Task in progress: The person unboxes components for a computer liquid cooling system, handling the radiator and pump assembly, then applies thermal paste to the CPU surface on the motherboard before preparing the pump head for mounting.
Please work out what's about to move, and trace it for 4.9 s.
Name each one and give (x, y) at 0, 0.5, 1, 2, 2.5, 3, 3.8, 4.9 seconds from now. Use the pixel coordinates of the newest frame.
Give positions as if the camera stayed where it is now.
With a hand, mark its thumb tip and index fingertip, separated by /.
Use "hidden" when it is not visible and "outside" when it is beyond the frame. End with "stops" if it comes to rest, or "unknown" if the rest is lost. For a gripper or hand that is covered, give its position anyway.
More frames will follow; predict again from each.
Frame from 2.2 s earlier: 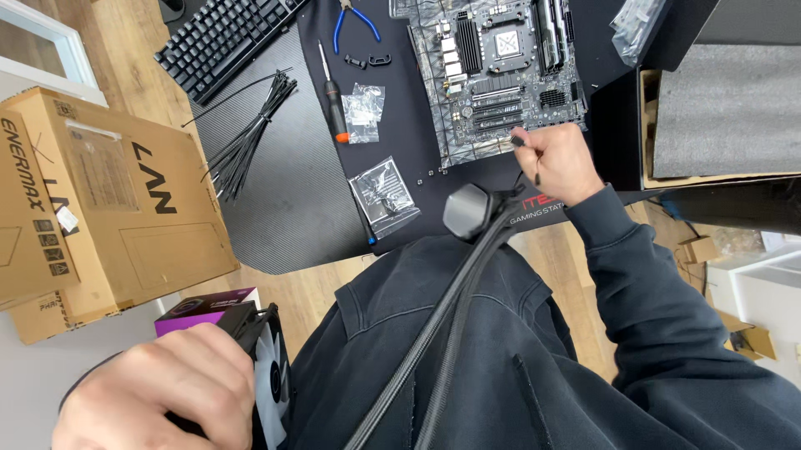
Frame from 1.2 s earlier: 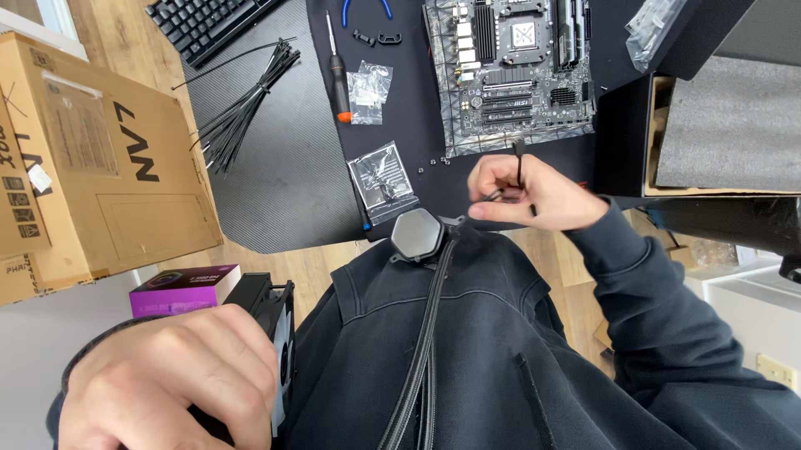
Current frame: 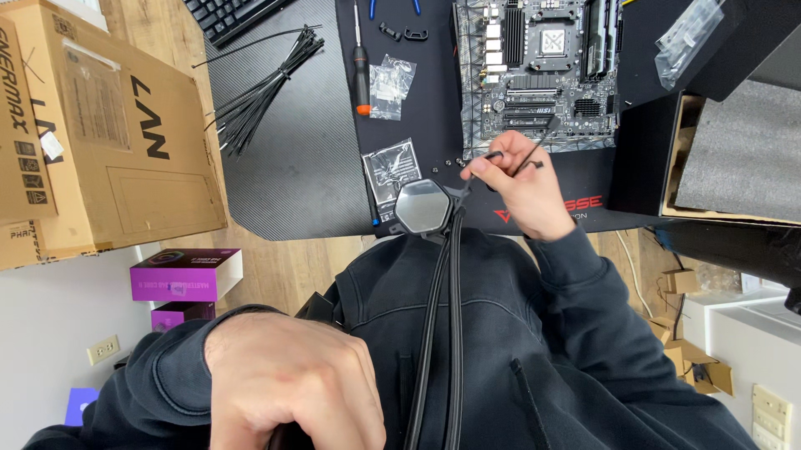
hexagonal cooler pump head with tubes and cable: (423, 207) (444, 238) (440, 247) (439, 251) (449, 240) (448, 236) (459, 225) (417, 243)
black cooler radiator with fans: (313, 319) (325, 311) (323, 323) (325, 324) (317, 329) stops
left hand: outside/(308, 426) outside/(306, 412) outside/(313, 425) outside/(313, 426) outside/(317, 432) outside/(320, 440) outside/(336, 444) outside/(328, 445)
right hand: (473, 164)/(492, 159) (491, 215)/(509, 205) (527, 281)/(536, 196) (469, 255)/(480, 262) (479, 246)/(485, 257) (479, 235)/(487, 247) (492, 218)/(498, 233) (453, 267)/(449, 232)

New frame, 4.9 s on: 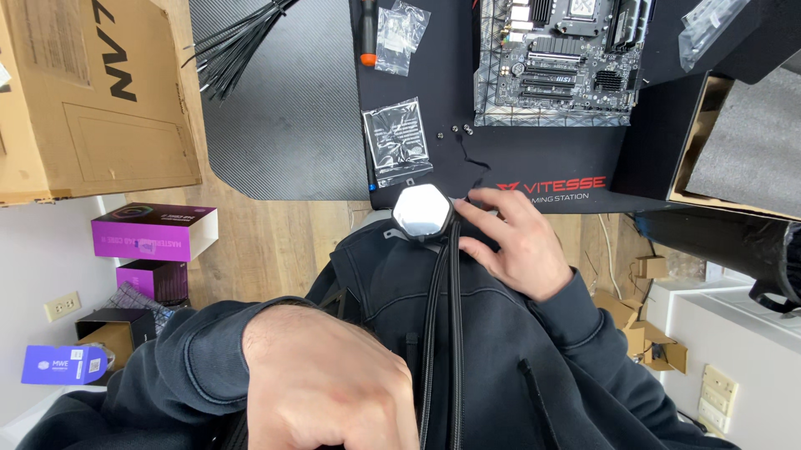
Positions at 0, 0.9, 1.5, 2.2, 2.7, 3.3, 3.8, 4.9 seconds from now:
hexagonal cooler pump head with tubes and cable: (422, 212) (396, 221) (401, 218) (388, 238) (382, 231) (378, 224) (381, 223) (378, 193)
black cooler radiator with fans: (330, 306) (344, 311) (346, 312) (341, 306) (335, 307) (331, 291) (327, 276) (328, 261)
left hand: outside/(340, 428) outside/(347, 425) outside/(342, 424) outside/(332, 425) outside/(323, 429) outside/(323, 412) outside/(322, 403) (282, 449)/(323, 388)
right hand: (460, 240)/(458, 203) (437, 220)/(437, 212) (451, 202)/(455, 207) (428, 230)/(438, 229) (426, 229)/(443, 237) (422, 215)/(451, 219) (412, 236)/(437, 234) (409, 227)/(421, 190)

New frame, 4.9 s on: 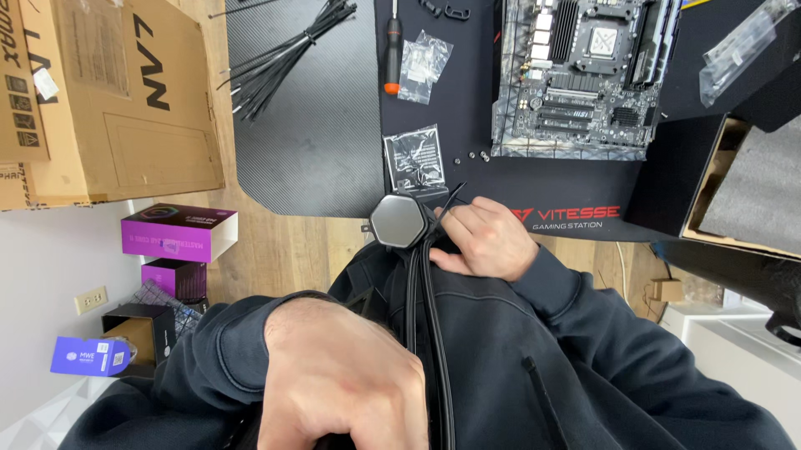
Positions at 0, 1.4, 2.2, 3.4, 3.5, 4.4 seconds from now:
hexagonal cooler pump head with tubes and cable: (399, 221) (361, 248) (383, 209) (417, 190) (422, 196) (531, 209)
black cooler radiator with fans: (360, 310) (372, 336) (366, 348) (373, 337) (376, 337) (384, 400)
left hand: outside/(353, 427) outside outside outside/(357, 440) outside/(366, 449) (529, 247)/(477, 208)
right hand: (427, 257)/(440, 221) (394, 268)/(412, 229) (393, 255)/(427, 231) (446, 226)/(467, 202) (456, 234)/(476, 206) (582, 261)/(646, 180)

